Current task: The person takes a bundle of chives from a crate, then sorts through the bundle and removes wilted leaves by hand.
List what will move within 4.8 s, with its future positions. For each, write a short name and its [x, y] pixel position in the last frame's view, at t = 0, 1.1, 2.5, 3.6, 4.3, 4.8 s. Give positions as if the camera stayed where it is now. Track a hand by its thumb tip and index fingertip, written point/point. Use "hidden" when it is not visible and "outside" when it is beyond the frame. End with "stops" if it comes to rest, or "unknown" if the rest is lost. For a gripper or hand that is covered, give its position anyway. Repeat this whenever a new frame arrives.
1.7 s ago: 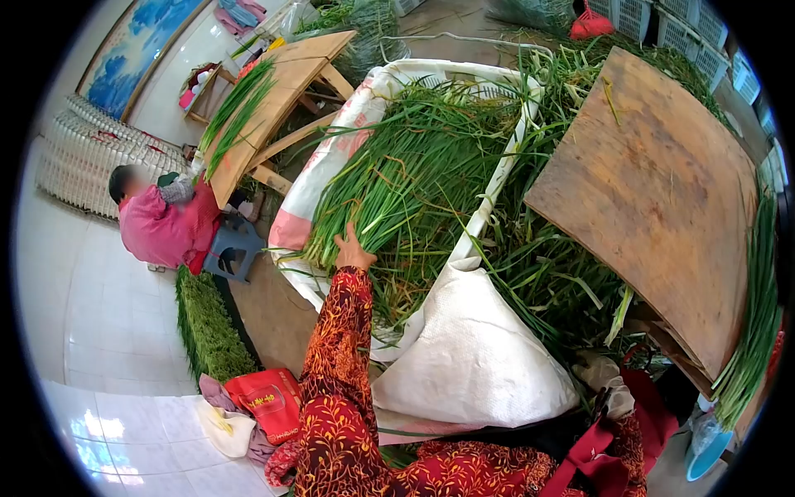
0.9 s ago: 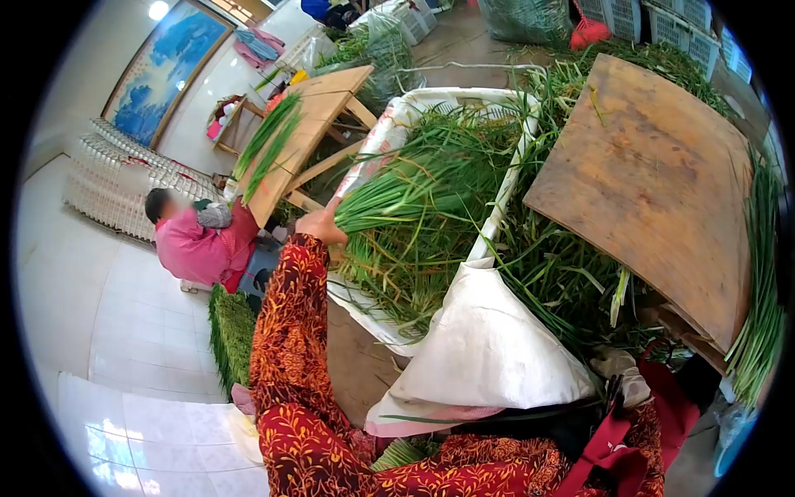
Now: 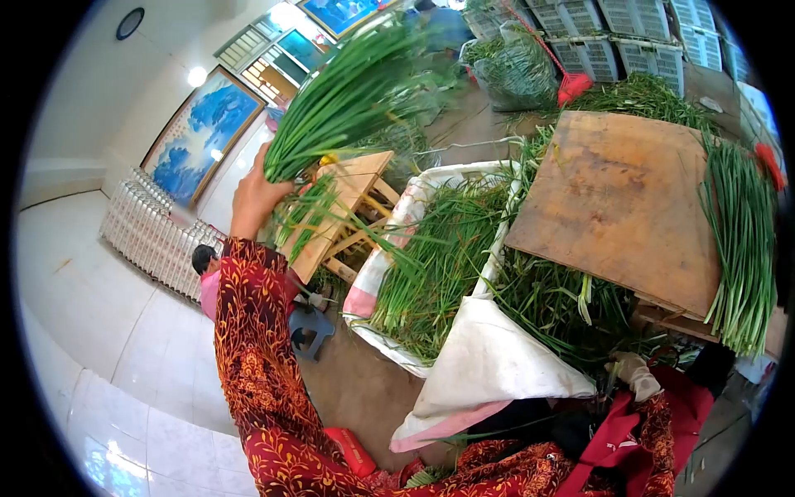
large bundle of chives: [342, 102] [594, 163] [627, 196] [603, 229] stops
few loose chive stalks: hidden hidden [542, 286] [509, 284] [443, 282] [461, 315]
left hand: [288, 185]/[269, 143] [571, 199]/[596, 195] [623, 231]/[651, 240] [542, 299]/[542, 269] [394, 274]/[395, 266] [435, 317]/[436, 302]
right hand: [608, 367]/[613, 356] [628, 363]/[631, 350] [670, 256]/[677, 261] [572, 330]/[581, 320] [583, 371]/[590, 360] [602, 355]/[603, 352]

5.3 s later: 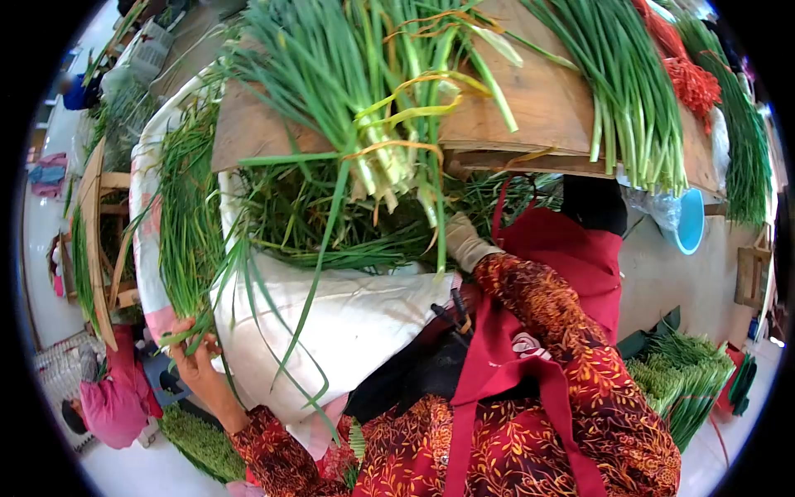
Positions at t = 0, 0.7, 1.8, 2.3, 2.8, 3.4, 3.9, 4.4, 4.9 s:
few loose chive stalks: [226, 288] [198, 308] [226, 326] [237, 321] [243, 314] [240, 312] [220, 317] [92, 320] [96, 238]
left hand: [198, 340]/[188, 323] [150, 334]/[144, 314] [215, 331]/[204, 314] [218, 321]/[212, 309] [225, 314]/[215, 302] [224, 312]/[215, 299] [194, 319]/[181, 302] [203, 329]/[157, 323] [138, 363]/[120, 343]
right hand: [438, 224]/[437, 222] [465, 230]/[456, 241] [475, 221]/[478, 220] [458, 206]/[458, 204] [456, 217]/[462, 214] [446, 245]/[451, 241] [457, 243]/[459, 216] [270, 410]/[270, 359] [219, 235]/[235, 216]

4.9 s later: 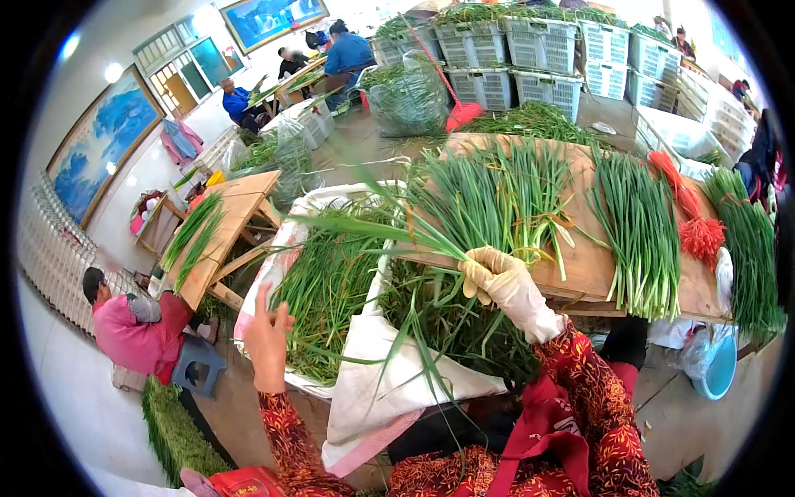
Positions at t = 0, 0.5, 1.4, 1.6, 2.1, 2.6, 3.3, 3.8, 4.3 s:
few loose chive stalks: [397, 234] [380, 262] [385, 278] [383, 317] [281, 331] [323, 294] [439, 307] [259, 280] [350, 282]
left hand: [295, 312]/[286, 293] [436, 276]/[444, 268] [440, 302]/[444, 287] [433, 326]/[434, 310] [296, 333]/[303, 322] [355, 317]/[356, 313] [391, 337]/[395, 327] [268, 301]/[283, 287] [370, 302]/[381, 285]
right hand: [466, 264]/[461, 266] [454, 290]/[455, 294] [462, 316]/[461, 308] [462, 330]/[464, 324] [501, 382]/[516, 376] [419, 332]/[437, 323] [432, 332]/[431, 323] [506, 390]/[507, 379] [431, 330]/[429, 339]

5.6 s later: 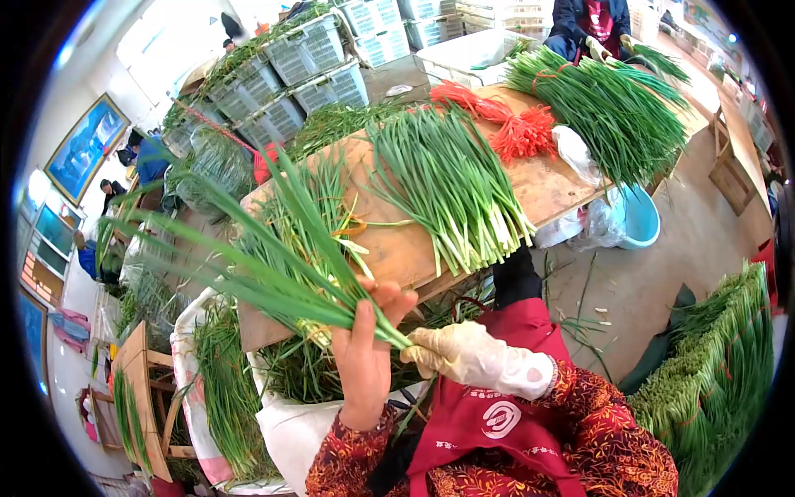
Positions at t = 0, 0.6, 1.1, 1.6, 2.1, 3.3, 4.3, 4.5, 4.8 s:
large bundle of chives: [304, 230] [304, 230] [304, 230] [304, 230] [304, 276] [215, 205] [184, 197] [198, 211] [192, 231]
few loose chive stalks: [304, 280] [462, 188] hidden hidden hidden hidden hidden hidden hidden
left hand: [361, 301]/[368, 275] [394, 257]/[386, 243] [382, 245]/[384, 234] [262, 316]/[237, 298] [259, 290]/[264, 283] [178, 250]/[146, 226] [127, 235]/[133, 222] [142, 243]/[146, 224] [125, 248]/[134, 216]
right hand: [412, 353]/[411, 355] [484, 237]/[500, 252] [441, 289]/[460, 286] [332, 236]/[356, 223] [286, 278]/[295, 247] [185, 266]/[178, 212] [154, 248]/[154, 226] [155, 246]/[161, 230] [170, 259]/[175, 247]

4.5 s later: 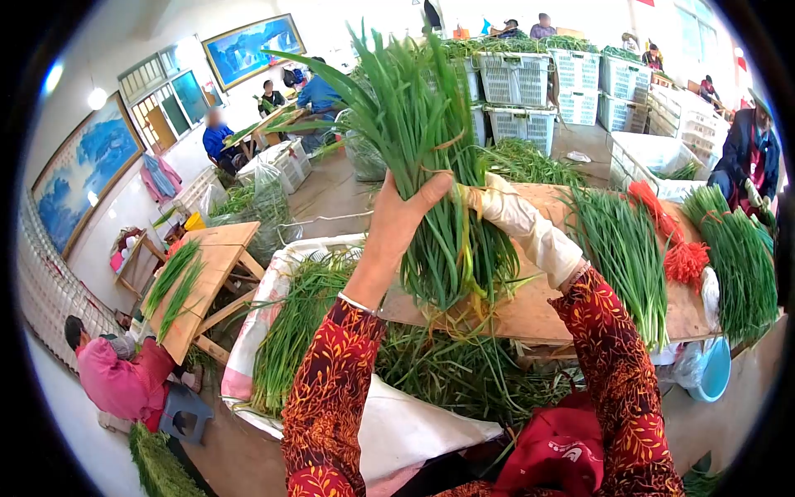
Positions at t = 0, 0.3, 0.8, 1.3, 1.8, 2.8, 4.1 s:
large bundle of chives: [435, 174] [425, 188] [375, 246] [355, 270] [261, 280] [290, 316] [321, 361]
left hand: [445, 176]/[427, 156] [442, 167]/[444, 144] [316, 142]/[327, 143] [243, 149]/[256, 155] [116, 198]/[127, 202] [148, 222]/[158, 224] [149, 251]/[158, 239]
right hand: [452, 188]/[436, 172] [454, 208]/[440, 197] [451, 303]/[456, 272] [509, 332]/[485, 334] [473, 372]/[467, 352] [525, 333]/[511, 342] [440, 365]/[434, 363]

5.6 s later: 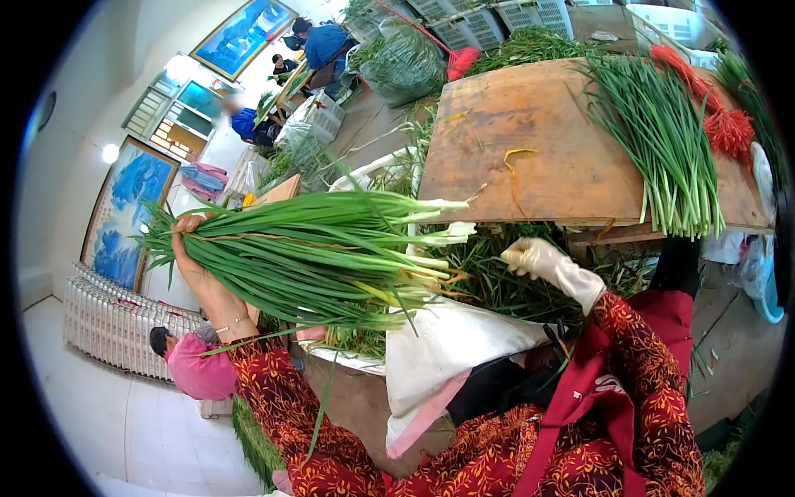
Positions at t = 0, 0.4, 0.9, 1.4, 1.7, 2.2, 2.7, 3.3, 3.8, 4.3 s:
large bundle of chives: [304, 251] [307, 252] [307, 255] [307, 257] [313, 244] [311, 242] [308, 260] [306, 265] [325, 256] [312, 261]
left hand: [179, 224]/[186, 223] [188, 222]/[192, 222] [193, 222]/[199, 221] [198, 221]/[204, 221] [196, 217]/[206, 219] [187, 222]/[195, 223] [193, 235]/[198, 239] [178, 239]/[184, 238] [192, 216]/[199, 216] [196, 233]/[201, 233]
right hand: [497, 245]/[498, 253] [479, 233]/[487, 256] [473, 253]/[475, 240] [496, 275]/[496, 266] [436, 245]/[422, 233] [443, 239]/[429, 222] [524, 286]/[519, 279] [462, 235]/[449, 234] [451, 239]/[439, 233] [540, 302]/[543, 305]

